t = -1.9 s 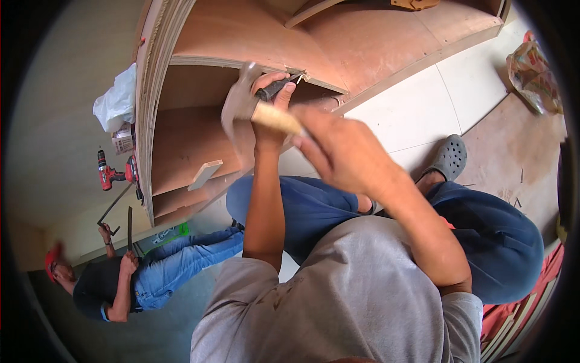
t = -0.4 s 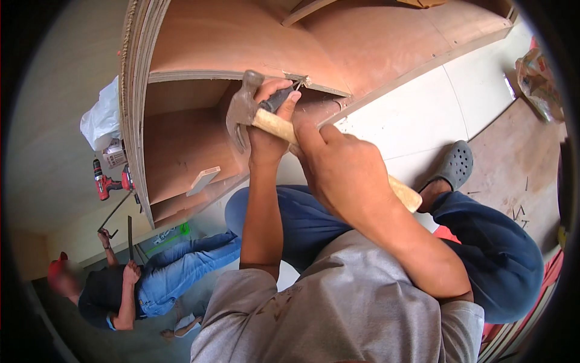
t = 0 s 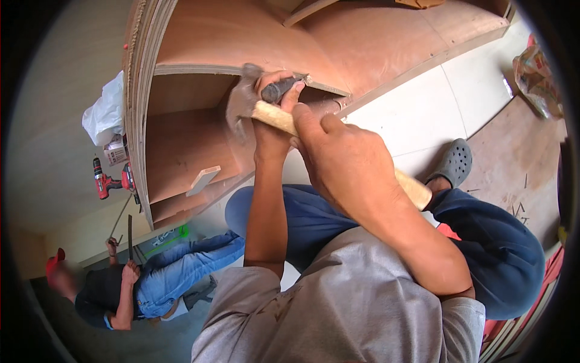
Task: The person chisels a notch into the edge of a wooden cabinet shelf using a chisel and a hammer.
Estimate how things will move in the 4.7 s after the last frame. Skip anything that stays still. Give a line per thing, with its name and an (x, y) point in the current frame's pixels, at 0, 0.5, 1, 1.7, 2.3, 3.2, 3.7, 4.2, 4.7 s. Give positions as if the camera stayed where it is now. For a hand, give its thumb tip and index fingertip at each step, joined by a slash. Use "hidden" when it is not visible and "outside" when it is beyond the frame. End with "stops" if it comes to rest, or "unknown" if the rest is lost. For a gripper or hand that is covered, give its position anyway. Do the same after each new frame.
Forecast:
claw hammer with wooden handle: (286, 122) (282, 139) (283, 142) (279, 142) (274, 153) (272, 157) (272, 155) (291, 136) (270, 165)
chisel with black handle: (284, 86) (299, 111) (279, 102) (278, 96) (276, 110) (292, 114) (283, 102) (284, 98) (270, 108)
left hand: (299, 86)/(289, 79) (307, 115)/(296, 102) (290, 102)/(277, 93) (293, 96)/(283, 87) (294, 108)/(281, 98) (309, 114)/(300, 105) (298, 100)/(284, 91) (298, 98)/(287, 89) (289, 108)/(274, 98)
right hand: (315, 145)/(312, 117) (301, 156)/(301, 125) (296, 163)/(297, 141) (303, 167)/(289, 137) (293, 166)/(295, 148) (292, 174)/(286, 142) (291, 171)/(287, 141) (312, 156)/(307, 135) (286, 178)/(288, 156)

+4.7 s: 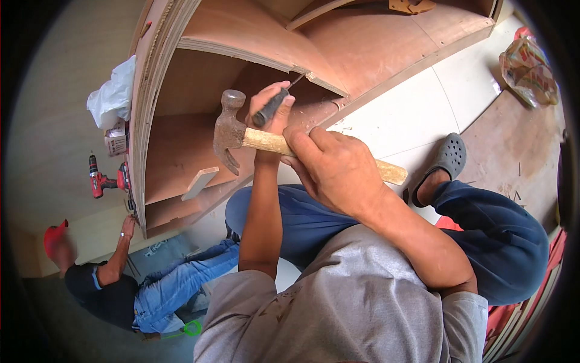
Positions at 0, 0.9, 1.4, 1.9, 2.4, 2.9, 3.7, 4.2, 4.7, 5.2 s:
claw hammer with wooden handle: (282, 145) (287, 139) (294, 131) (296, 132) (293, 133) (289, 144) (307, 114) (297, 125) (295, 136) (301, 119)
chisel with black handle: (278, 98) (294, 103) (291, 92) (282, 94) (282, 91) (286, 90) (295, 86) (286, 89) stops
left hand: (296, 99)/(282, 88) (309, 107)/(299, 95) (303, 93)/(291, 83) (294, 96)/(279, 87) (299, 93)/(282, 84) (300, 90)/(286, 83) (303, 89)/(291, 79) (300, 92)/(286, 84) (301, 90)/(289, 80) (303, 91)/(293, 81)
right hand: (296, 159)/(300, 135) (302, 153)/(306, 135) (302, 148)/(307, 108) (305, 148)/(312, 131) (308, 151)/(305, 120) (308, 148)/(312, 124) (312, 137)/(321, 121) (306, 143)/(314, 125) (311, 142)/(319, 128) (316, 137)/(323, 119)

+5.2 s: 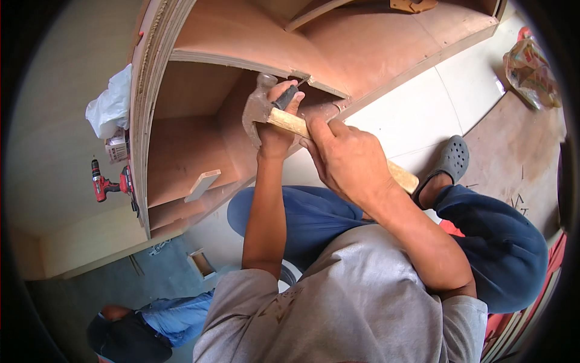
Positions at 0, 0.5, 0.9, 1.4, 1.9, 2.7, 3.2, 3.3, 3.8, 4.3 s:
claw hammer with wooden handle: (300, 127) (293, 141) (299, 131) (301, 132) (343, 112) (344, 142) (307, 161) (300, 156) (296, 142) (284, 163)
chisel with black handle: (290, 93) (289, 99) (288, 97) (289, 95) (322, 137) (279, 113) (275, 97) (276, 98) (280, 92) (279, 92)
left hand: (303, 96)/(292, 87) (301, 102)/(288, 94) (300, 100)/(289, 91) (302, 99)/(290, 88) (327, 139)/(321, 129) (293, 115)/(279, 103) (289, 100)/(276, 90) (291, 100)/(276, 89) (292, 95)/(280, 86) (295, 93)/(281, 82)
right hand: (315, 145)/(322, 127) (302, 160)/(309, 143) (310, 147)/(318, 134) (310, 150)/(321, 141) (332, 132)/(345, 118) (340, 152)/(349, 141) (315, 172)/(324, 150) (308, 176)/(317, 152) (302, 166)/(321, 155) (302, 160)/(321, 150)

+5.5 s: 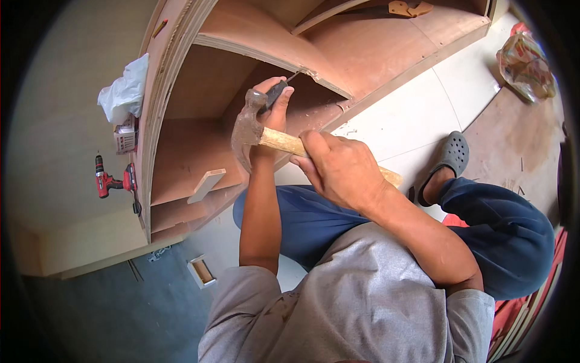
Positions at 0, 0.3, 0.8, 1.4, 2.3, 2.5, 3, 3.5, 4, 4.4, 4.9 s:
claw hammer with wooden handle: (297, 146) (301, 141) (299, 127) (298, 138) (306, 137) (314, 121) (297, 125) (303, 113) (296, 132) (298, 133) (303, 120)
left hand: (290, 90)/(279, 82) (300, 93)/(290, 83) (299, 91)/(286, 81) (302, 87)/(290, 78) (302, 89)/(293, 82) (301, 88)/(292, 81) (298, 86)/(288, 78) (299, 82)/(292, 76) (302, 93)/(294, 85) (293, 89)/(287, 83) (297, 86)/(291, 81)
right hand: (302, 162)/(315, 149) (307, 155)/(319, 142) (305, 144)/(320, 135) (302, 153)/(320, 143) (314, 149)/(327, 135) (316, 142)/(332, 131) (306, 138)/(323, 129) (305, 132)/(324, 123) (302, 147)/(320, 138) (301, 148)/(319, 140) (309, 138)/(327, 131)

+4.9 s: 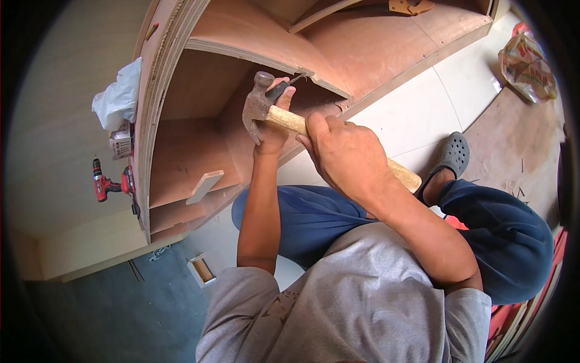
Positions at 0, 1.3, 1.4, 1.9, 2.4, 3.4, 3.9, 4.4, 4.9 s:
claw hammer with wooden handle: (300, 125) (299, 133) (298, 130) (299, 137) (310, 119) (298, 132) (291, 146) (295, 142) (302, 132)
right hand: (307, 143)/(325, 137) (301, 148)/(322, 141) (299, 150)/(321, 141) (301, 153)/(320, 140) (310, 144)/(326, 132) (300, 147)/(320, 140) (295, 156)/(312, 143) (296, 157)/(311, 140) (305, 140)/(324, 133)

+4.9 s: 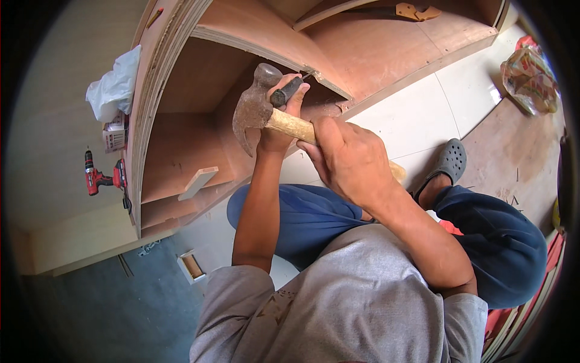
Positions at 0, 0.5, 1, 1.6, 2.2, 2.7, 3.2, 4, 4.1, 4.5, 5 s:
claw hammer with wooden handle: (306, 132) (306, 133) (310, 124) (309, 130) (314, 119) (376, 111) (365, 116) (391, 118) (393, 114) (388, 117) (385, 123)
chisel with black handle: (294, 85) (289, 85) (291, 88) (291, 86) (299, 85) (320, 120) (348, 139) (336, 115) (339, 113) (333, 98) (337, 96)
left hand: (307, 87)/(298, 80) (300, 90)/(291, 82) (301, 91)/(290, 84) (303, 90)/(295, 81) (309, 88)/(301, 79) (333, 124)/(319, 117) (331, 151)/(332, 127) (314, 89)/(336, 90) (313, 89)/(331, 89) (307, 79)/(325, 82) (312, 79)/(331, 83)
right hand: (309, 139)/(329, 134) (305, 147)/(326, 141) (313, 136)/(333, 131) (306, 145)/(327, 135) (314, 138)/(333, 133) (352, 101)/(356, 106) (343, 123)/(348, 124) (376, 110)/(381, 120) (378, 108)/(383, 117) (374, 111)/(379, 122) (371, 117)/(376, 126)

